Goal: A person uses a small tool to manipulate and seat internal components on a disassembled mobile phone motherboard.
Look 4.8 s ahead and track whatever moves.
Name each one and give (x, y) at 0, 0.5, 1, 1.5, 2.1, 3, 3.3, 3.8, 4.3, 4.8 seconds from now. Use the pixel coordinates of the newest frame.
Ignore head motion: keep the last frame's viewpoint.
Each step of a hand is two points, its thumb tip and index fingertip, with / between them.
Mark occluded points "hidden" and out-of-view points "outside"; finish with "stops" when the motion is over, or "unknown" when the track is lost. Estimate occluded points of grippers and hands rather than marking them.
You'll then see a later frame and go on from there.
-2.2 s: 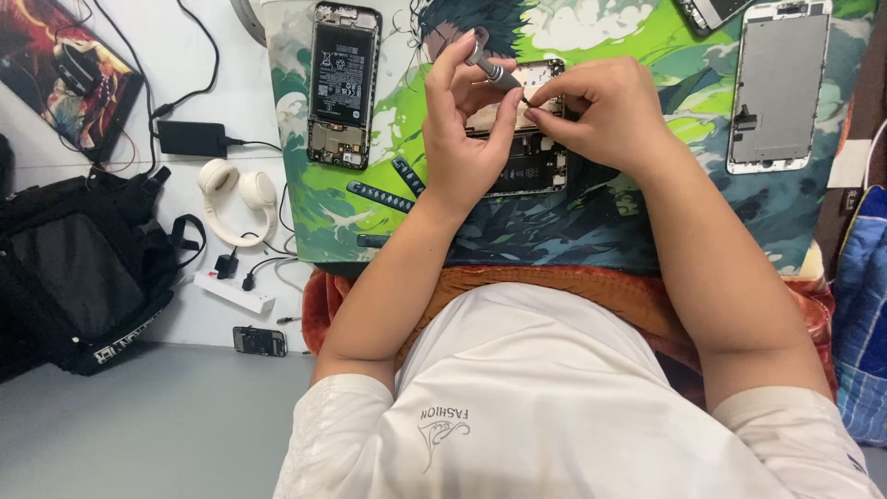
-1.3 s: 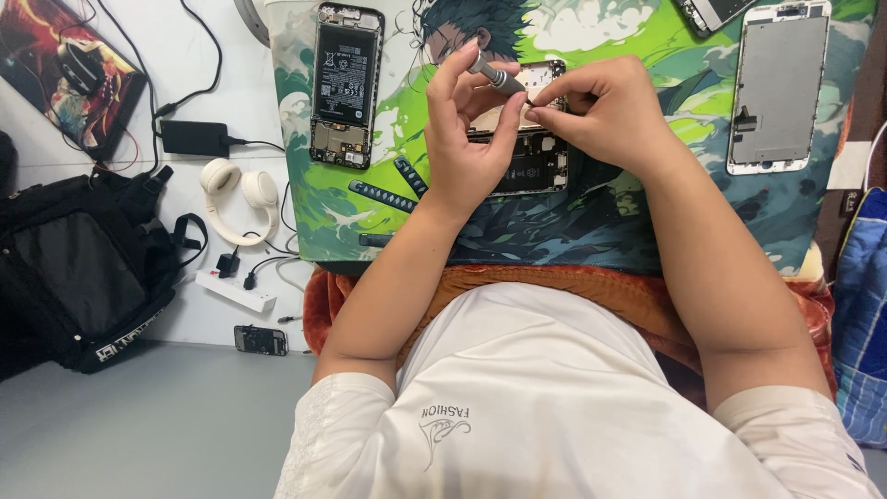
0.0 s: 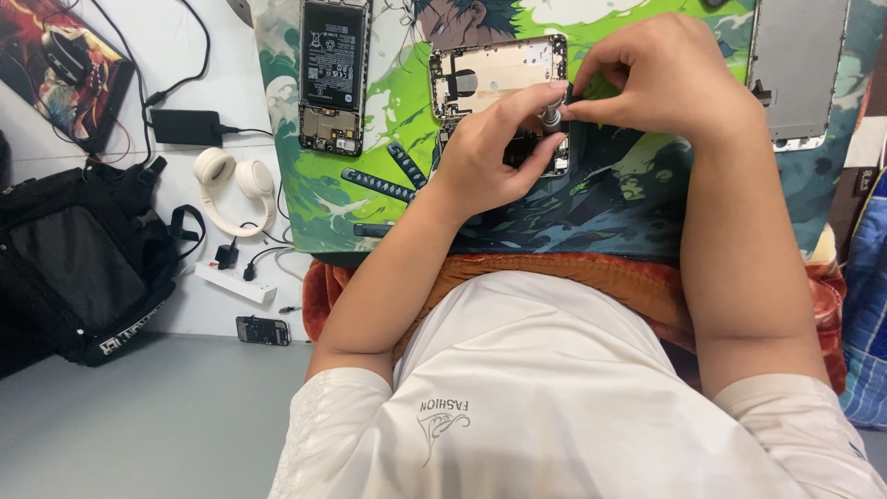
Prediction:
small grey precision screwdriver: (552, 116) (555, 119) hidden hidden hidden (479, 97) (481, 95) (475, 95) (468, 94) (461, 94)
left hand: (560, 138)/(559, 95) (560, 139)/(564, 94) (581, 143)/(565, 141) (571, 143)/(578, 152) (559, 139)/(591, 136) (492, 111)/(472, 73) (493, 110)/(472, 69) (494, 144)/(506, 104) (498, 131)/(502, 87) (480, 109)/(429, 60)
right hand: (568, 104)/(586, 97) (571, 107)/(586, 96) (569, 106)/(587, 99) (566, 103)/(588, 101) (571, 100)/(591, 99) (562, 106)/(584, 97) (561, 109)/(585, 101) (560, 109)/(583, 101) (561, 109)/(584, 104) (526, 125)/(538, 111)

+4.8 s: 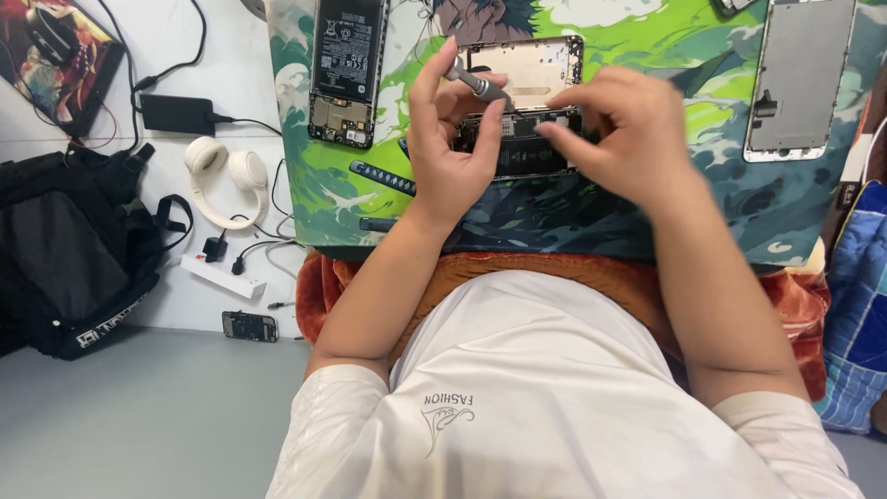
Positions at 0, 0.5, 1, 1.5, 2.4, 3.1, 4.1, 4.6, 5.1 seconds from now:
small grey precision screwdriver: (482, 87) (516, 91) (526, 96) (524, 96) (521, 95) (514, 97) hidden hidden (535, 101)
left hand: (498, 103)/(454, 51) (530, 114)/(508, 66) (536, 113)/(526, 72) (521, 150)/(557, 118) (531, 112)/(507, 66) (527, 114)/(497, 71) (543, 138)/(572, 112) (539, 146)/(587, 124) (544, 122)/(534, 79)
right hand: (540, 123)/(552, 110) (635, 70)/(661, 113) (562, 118)/(573, 120) (562, 115)/(574, 119) (551, 118)/(565, 119) (595, 82)/(592, 85) (571, 110)/(584, 110) (587, 108)/(584, 111) (582, 105)/(587, 107)

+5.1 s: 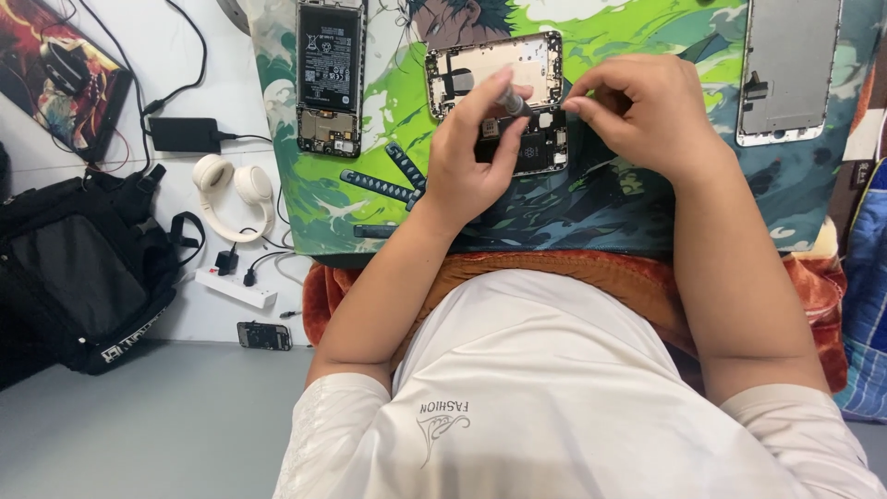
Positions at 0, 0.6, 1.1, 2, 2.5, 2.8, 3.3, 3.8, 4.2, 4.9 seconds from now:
small grey precision screwdriver: (513, 101) (521, 106) (518, 104) (507, 101) (547, 125) (545, 107) (553, 108) (559, 116) stops
left hand: (525, 121)/(508, 80) (530, 125)/(517, 85) (528, 122)/(514, 81) (520, 119)/(488, 80) (553, 142)/(552, 106) (556, 127)/(545, 83) (558, 128)/(555, 89) (532, 166)/(573, 132) (560, 136)/(572, 108) (561, 137)/(568, 106)
right hand: (568, 101)/(573, 103) (549, 118)/(560, 119) (546, 119)/(559, 119) (555, 106)/(559, 104) (560, 106)/(574, 105) (560, 106)/(573, 107) (562, 105)/(572, 105) stops

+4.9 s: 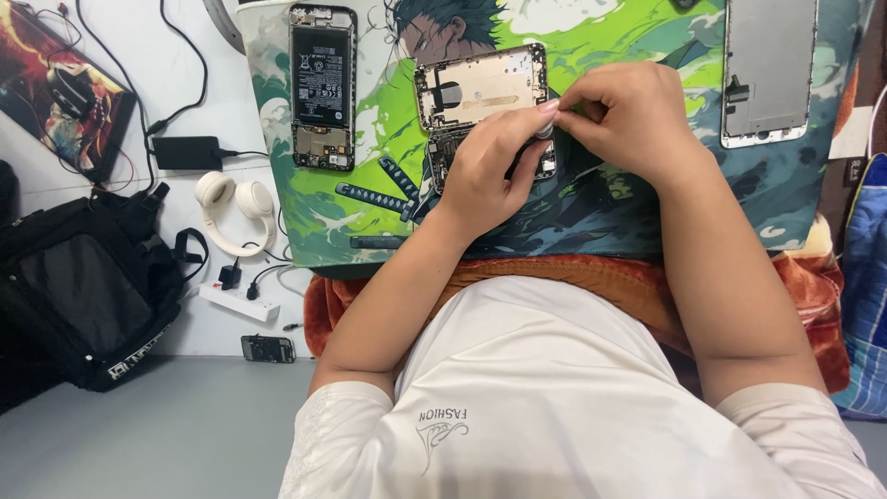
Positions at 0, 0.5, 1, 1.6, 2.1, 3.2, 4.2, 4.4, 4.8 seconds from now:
small grey precision screwdriver: (545, 129) (544, 130) (545, 130) (535, 123) (526, 117) (494, 111) (484, 112) (510, 127) (538, 138)
left hand: (545, 145)/(550, 116) (544, 145)/(549, 118) (544, 144)/(551, 116) (526, 164)/(564, 140) (538, 136)/(519, 97) (507, 126)/(463, 96) (490, 123)/(444, 95) (524, 141)/(498, 106) (546, 153)/(542, 124)
right hand: (555, 112)/(563, 114) (556, 113)/(564, 113) (558, 111)/(566, 113) (571, 109)/(558, 115) (552, 113)/(560, 111) (536, 118)/(545, 118) (557, 95)/(562, 98) (563, 98)/(576, 98) (551, 118)/(561, 115)

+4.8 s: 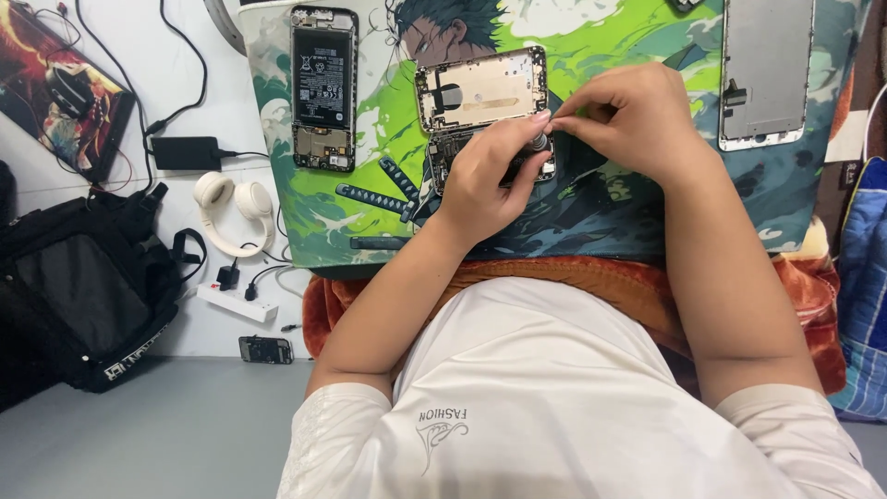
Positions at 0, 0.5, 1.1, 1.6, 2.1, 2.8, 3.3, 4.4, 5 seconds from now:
small grey precision screwdriver: (538, 140) hidden hidden (505, 122) (496, 119) (522, 122) (534, 121) (521, 115) (537, 120)
left hand: (546, 155)/(541, 127) (539, 183)/(579, 166) (535, 169)/(564, 144) (517, 138)/(491, 99) (508, 134)/(471, 98) (533, 140)/(516, 103) (543, 139)/(534, 104) (532, 131)/(512, 89) (545, 137)/(536, 99)
right hand: (550, 120)/(560, 118) (549, 118)/(558, 120) (554, 116)/(559, 119) (548, 122)/(556, 116) (529, 140)/(539, 132) (554, 108)/(566, 109) (549, 112)/(565, 114) stops

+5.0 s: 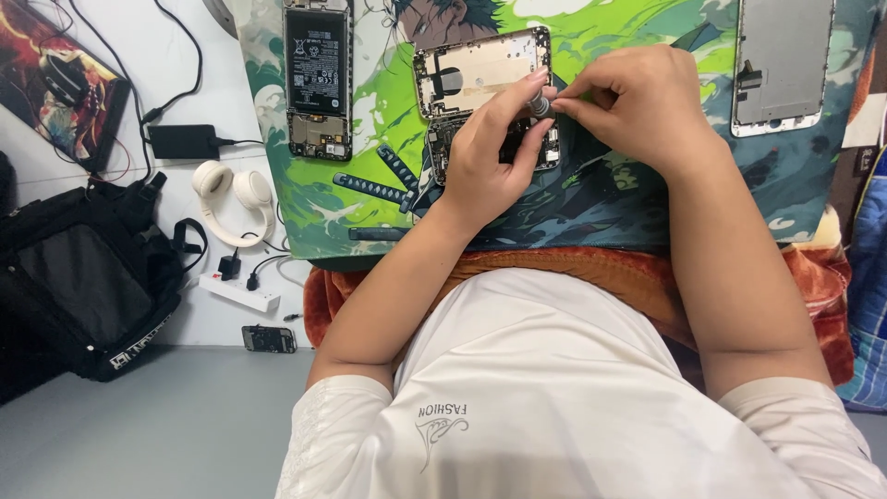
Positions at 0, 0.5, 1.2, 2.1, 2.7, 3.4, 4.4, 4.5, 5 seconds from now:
small grey precision screwdriver: (541, 105) (539, 115) (515, 105) (537, 119) (554, 131) hidden (520, 140) (512, 127) (483, 87)
left hand: (549, 123)/(540, 83) (549, 132)/(541, 96) (529, 121)/(492, 83) (549, 139)/(531, 101) (552, 144)/(562, 118) (535, 169)/(575, 147) (535, 160)/(502, 114) (526, 147)/(488, 96) (498, 105)/(461, 49)
right hand: (554, 99)/(570, 102) (552, 97)/(569, 99) (544, 120)/(553, 116) (557, 101)/(571, 99) (573, 100)/(571, 101) (555, 107)/(570, 104) (553, 110)/(570, 106) stops

